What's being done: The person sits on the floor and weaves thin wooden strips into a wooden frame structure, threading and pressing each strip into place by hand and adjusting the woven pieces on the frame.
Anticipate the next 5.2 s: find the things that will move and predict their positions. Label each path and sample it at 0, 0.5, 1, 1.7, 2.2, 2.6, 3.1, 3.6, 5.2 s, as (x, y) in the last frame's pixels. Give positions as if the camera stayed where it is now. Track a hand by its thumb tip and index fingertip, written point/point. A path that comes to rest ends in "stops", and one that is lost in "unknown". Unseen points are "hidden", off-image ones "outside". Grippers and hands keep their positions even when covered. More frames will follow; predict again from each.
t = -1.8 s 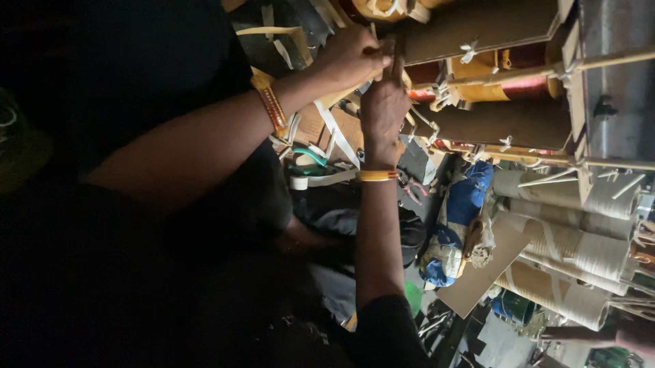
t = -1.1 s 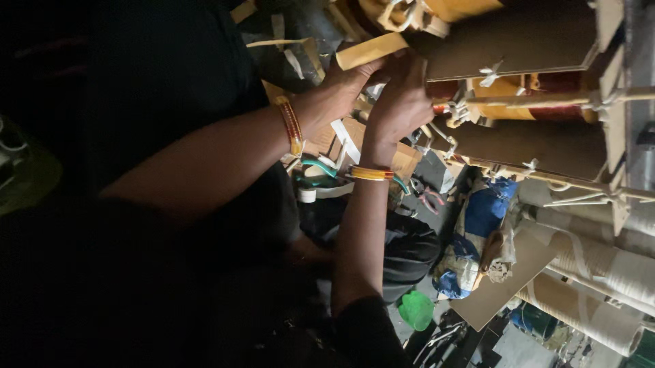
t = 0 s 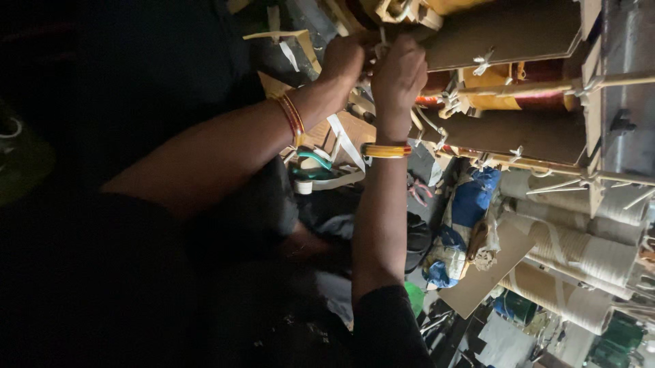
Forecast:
short tan paper strip: (383, 43) (384, 43) (404, 39) (412, 38) (386, 46) (378, 43) (382, 49) (403, 43) hidden
left hand: (373, 37)/(387, 35) (379, 56)/(365, 49) (377, 31)/(380, 43) (392, 29)/(388, 47) (370, 34)/(387, 30) (366, 46)/(363, 42) (379, 32)/(385, 28) (375, 49)/(387, 32) unknown
right hand: (398, 39)/(404, 44) (405, 46)/(400, 43) (401, 52)/(401, 52) (389, 65)/(408, 48) (383, 51)/(406, 40) (391, 47)/(391, 42) (398, 50)/(396, 43) (393, 74)/(420, 61) (428, 283)/(449, 278)

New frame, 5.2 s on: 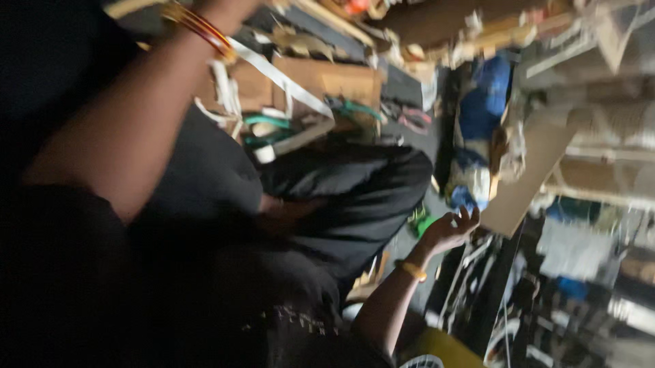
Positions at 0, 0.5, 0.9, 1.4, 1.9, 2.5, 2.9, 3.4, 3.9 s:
right hand: (452, 213)/(473, 201) (436, 226)/(468, 222) (431, 223)/(455, 221) (456, 197)/(487, 191) outside outside outside outside outside

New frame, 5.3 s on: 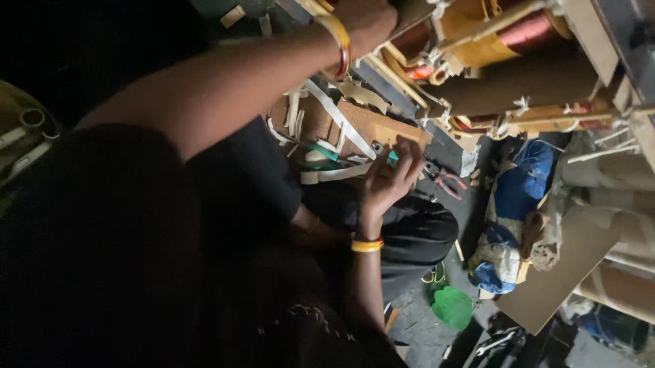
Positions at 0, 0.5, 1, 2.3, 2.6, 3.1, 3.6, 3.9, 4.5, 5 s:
long tan paper strip: hidden hidden hidden (408, 191) (416, 197) (425, 218) (430, 228) (417, 211) (367, 119) (351, 113)
right hand: (385, 153)/(397, 137) (390, 153)/(404, 138) (366, 96)/(379, 73) (466, 238)/(461, 236) (468, 241)/(458, 240) (468, 243)/(460, 242) (474, 258)/(466, 256) (458, 262)/(450, 259) (471, 284)/(505, 294) (448, 291)/(482, 298)

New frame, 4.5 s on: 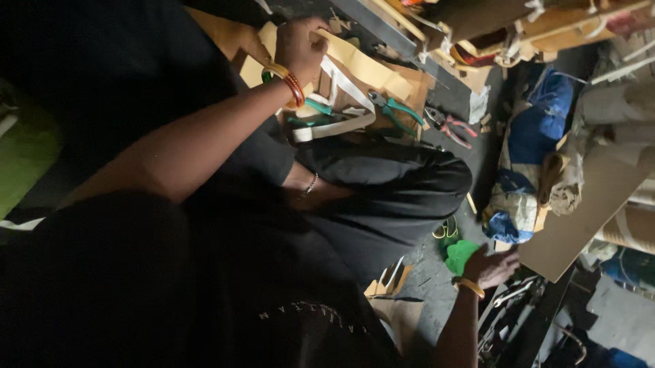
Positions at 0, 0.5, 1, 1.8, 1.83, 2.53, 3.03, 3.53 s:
long tan paper strip: (360, 64) (344, 59) (374, 29) (376, 100) (375, 100) (327, 70) (297, 50) (303, 54)
left hand: (328, 37)/(328, 27) (330, 40)/(325, 41) (365, 19)/(367, 23) (378, 70)/(374, 78) (377, 70)/(373, 78) unknown
right hand: (486, 236)/(522, 244) (461, 246)/(498, 250) (468, 250)/(497, 252) (390, 121)/(407, 87) (389, 121)/(404, 88) (346, 15)/outside outside outside

